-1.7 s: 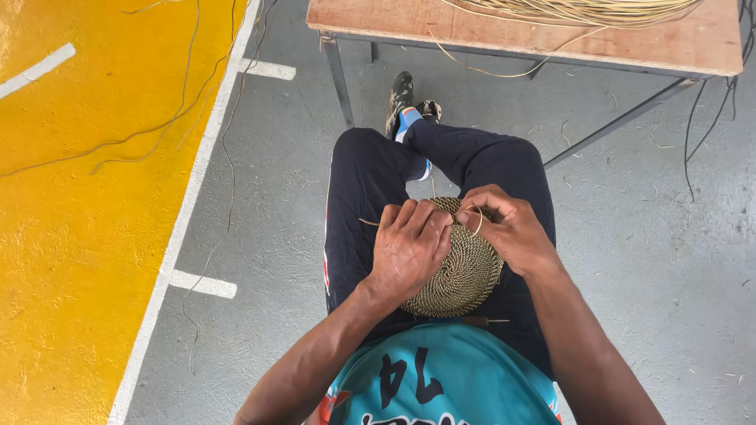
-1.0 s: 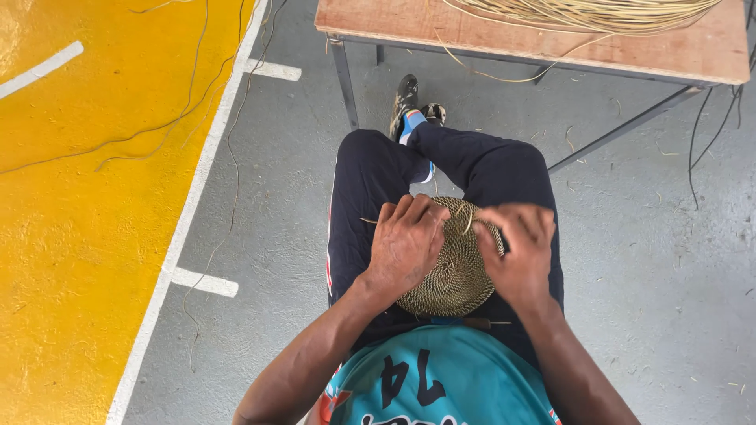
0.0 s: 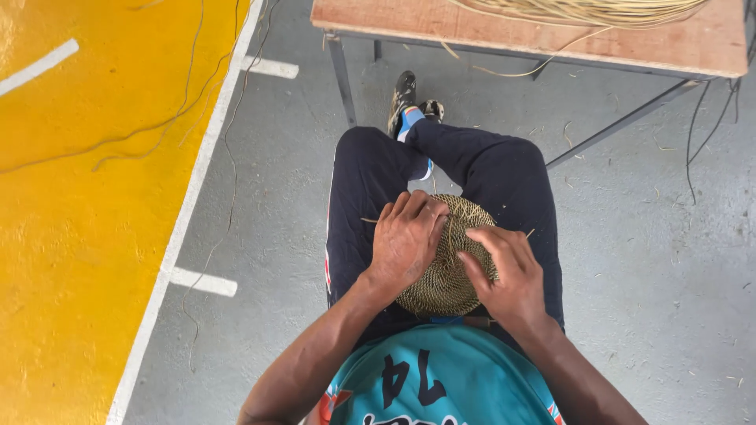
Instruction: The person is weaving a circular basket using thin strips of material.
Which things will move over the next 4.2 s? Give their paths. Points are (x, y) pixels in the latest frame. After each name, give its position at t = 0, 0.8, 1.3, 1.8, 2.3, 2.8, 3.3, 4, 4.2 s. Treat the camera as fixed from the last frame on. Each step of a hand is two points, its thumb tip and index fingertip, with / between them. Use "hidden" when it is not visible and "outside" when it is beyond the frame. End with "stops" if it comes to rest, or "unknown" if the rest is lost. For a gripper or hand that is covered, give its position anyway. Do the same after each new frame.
thin weaving strip: (455, 236) (459, 262) (478, 241) (476, 260) (475, 253) (474, 227) (477, 249) (471, 259) (472, 259)
left hand: (443, 217)/(441, 211) (454, 221)/(446, 222) (456, 212)/(453, 200) (464, 222)/(463, 210) (464, 222)/(461, 213) (451, 227)/(449, 216) (454, 215)/(452, 205) (459, 233)/(441, 212) (453, 240)/(453, 222)
right hand: (463, 252)/(472, 233) (461, 291)/(467, 288) (501, 240)/(501, 233) (489, 254)/(492, 251) (485, 255)/(495, 261) (486, 241)/(494, 223) (481, 245)/(480, 232) (484, 252)/(481, 234) (485, 253)/(491, 217)

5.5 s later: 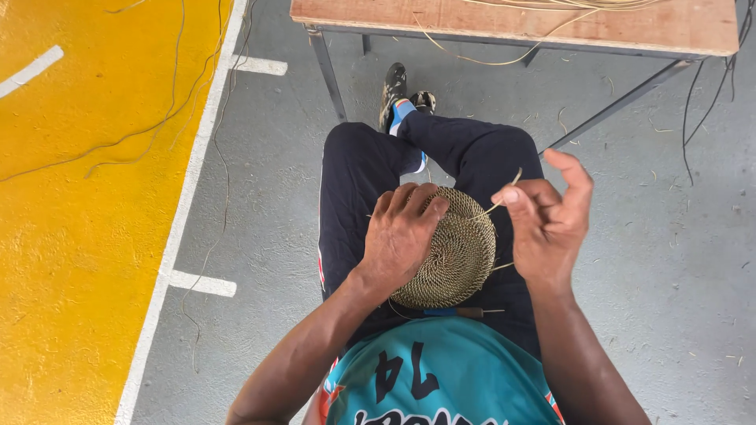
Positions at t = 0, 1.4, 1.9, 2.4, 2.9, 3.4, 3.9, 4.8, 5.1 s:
round woven basket: (439, 247) (433, 245) (434, 248) (433, 247) (432, 249) (428, 247) stops
thin weaving strip: (494, 207) (477, 208) (473, 207) (474, 209) (471, 213) (459, 191) (435, 236) (454, 218) (441, 212)
left hand: (426, 217)/(441, 203) (429, 222)/(434, 206) (427, 226)/(436, 205) (430, 226)/(437, 206) (429, 226)/(434, 208) (426, 220)/(432, 202) (426, 216)/(427, 202) (426, 217)/(420, 211) (417, 220)/(422, 207)
right hand: (512, 190)/(539, 164) (460, 206)/(455, 208) (456, 205)/(457, 200) (455, 208)/(452, 207) (456, 214)/(454, 213) (445, 227)/(448, 214) (438, 251)/(442, 250) (456, 239)/(453, 231) (444, 201)/(443, 186)

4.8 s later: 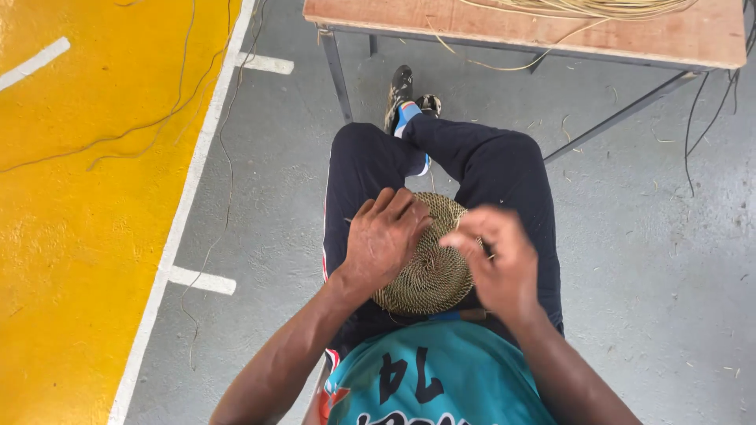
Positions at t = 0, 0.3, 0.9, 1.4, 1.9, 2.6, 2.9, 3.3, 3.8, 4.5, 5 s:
thin weaving strip: (456, 222) (443, 215) (455, 210) (455, 211) (447, 208) (438, 242) (428, 241) (453, 210) (446, 207) (444, 210) (426, 220)
right hand: (457, 243)/(454, 234) (446, 204)/(446, 190) (450, 205)/(449, 198) (444, 212)/(442, 212) (456, 216)/(456, 208) (433, 249)/(449, 223) (435, 254)/(435, 248) (455, 203)/(459, 194) (446, 204)/(445, 194) (436, 210)/(433, 207) (431, 224)/(432, 219)

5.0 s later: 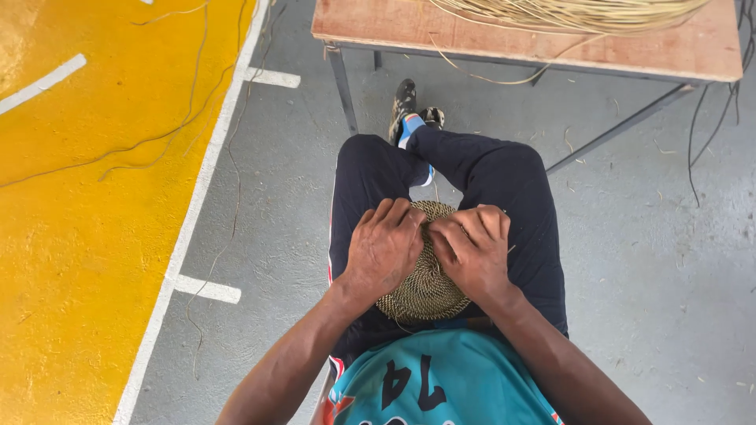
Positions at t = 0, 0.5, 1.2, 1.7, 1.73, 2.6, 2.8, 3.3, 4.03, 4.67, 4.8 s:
thin weaving strip: (429, 227) (432, 236) (451, 203) (445, 217) (445, 217) (449, 219) (447, 222) (450, 223) (449, 228) (438, 223) (431, 225)
left hand: (416, 232)/(418, 217) (421, 230)/(417, 223) (422, 232)/(424, 223) (424, 232)/(418, 225) (424, 232)/(418, 224) (428, 235)/(422, 226) (428, 235)/(421, 226) (429, 239)/(425, 228) (434, 243)/(430, 233) (419, 227)/(419, 216) (418, 229)/(418, 217)
right hand: (433, 231)/(434, 226) (432, 250)/(444, 230) (449, 215)/(464, 195) (445, 213)/(440, 203) (445, 213)/(440, 204) (445, 219)/(438, 221) (442, 221)/(436, 222) (443, 226)/(443, 221) (446, 232)/(444, 225) (443, 232)/(444, 224) (435, 227)/(437, 222)

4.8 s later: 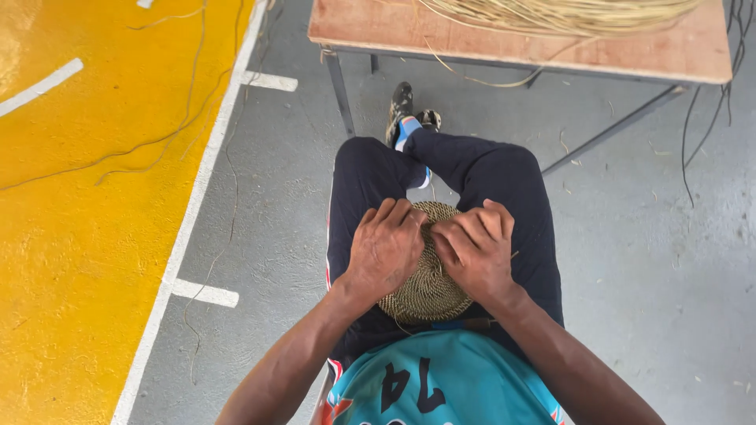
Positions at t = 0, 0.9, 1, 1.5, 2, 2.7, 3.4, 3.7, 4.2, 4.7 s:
round woven basket: (428, 261) (433, 261) (436, 262) (440, 261) (442, 263) (444, 265) (446, 265) (441, 267) (433, 264) (433, 264)
thin weaving strip: (430, 228) (431, 236) (435, 240) (460, 239) (459, 248) (459, 254) (454, 249) (455, 249) (454, 234) (460, 221)
left hand: (417, 232)/(417, 220) (425, 229)/(416, 227) (428, 235)/(420, 228) (450, 232)/(424, 213) (438, 239)/(419, 226) (445, 241)/(415, 238) (448, 245)/(429, 236) (445, 243)/(439, 230) (443, 233)/(444, 221) (447, 234)/(439, 224)
right hand: (434, 230)/(436, 225) (439, 244)/(440, 243) (444, 247)/(446, 248) (467, 241)/(468, 233) (469, 241)/(477, 232) (471, 247)/(480, 244) (466, 244)/(480, 245) (469, 245)/(478, 239) (453, 249)/(461, 234) (465, 214)/(473, 194)

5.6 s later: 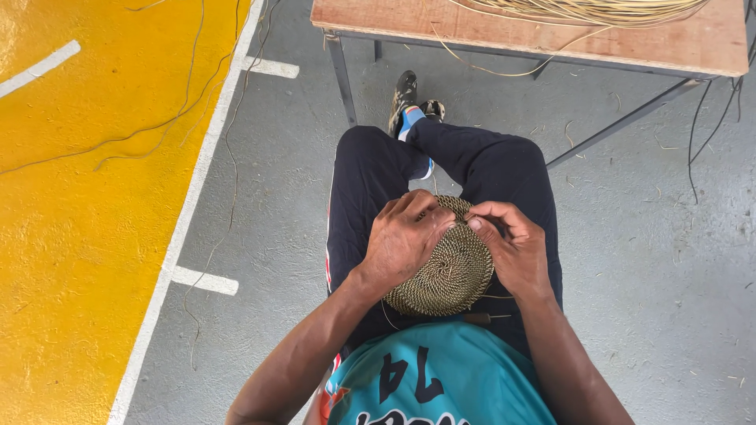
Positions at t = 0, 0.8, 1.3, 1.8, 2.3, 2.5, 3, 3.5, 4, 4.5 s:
thin weaving strip: (465, 220) (468, 228) (466, 226) (465, 215) (449, 222) (447, 242) (456, 216) (443, 210) stops
left hand: (454, 227)/(447, 218) (461, 239)/(455, 227) (456, 237)/(452, 224) (441, 220)/(439, 213) (441, 219)/(441, 206) (438, 218)/(438, 211) (442, 225)/(440, 218) (439, 216)/(427, 214) (421, 221)/(430, 196) (439, 225)/(432, 213)
right hand: (473, 223)/(474, 210) (477, 223)/(474, 223) (471, 222)/(470, 221) (469, 220)/(470, 207) (453, 230)/(456, 224) (450, 254)/(453, 251) (458, 217)/(461, 213) (451, 216)/(450, 206) (448, 224)/(448, 215) (444, 220)/(446, 215)

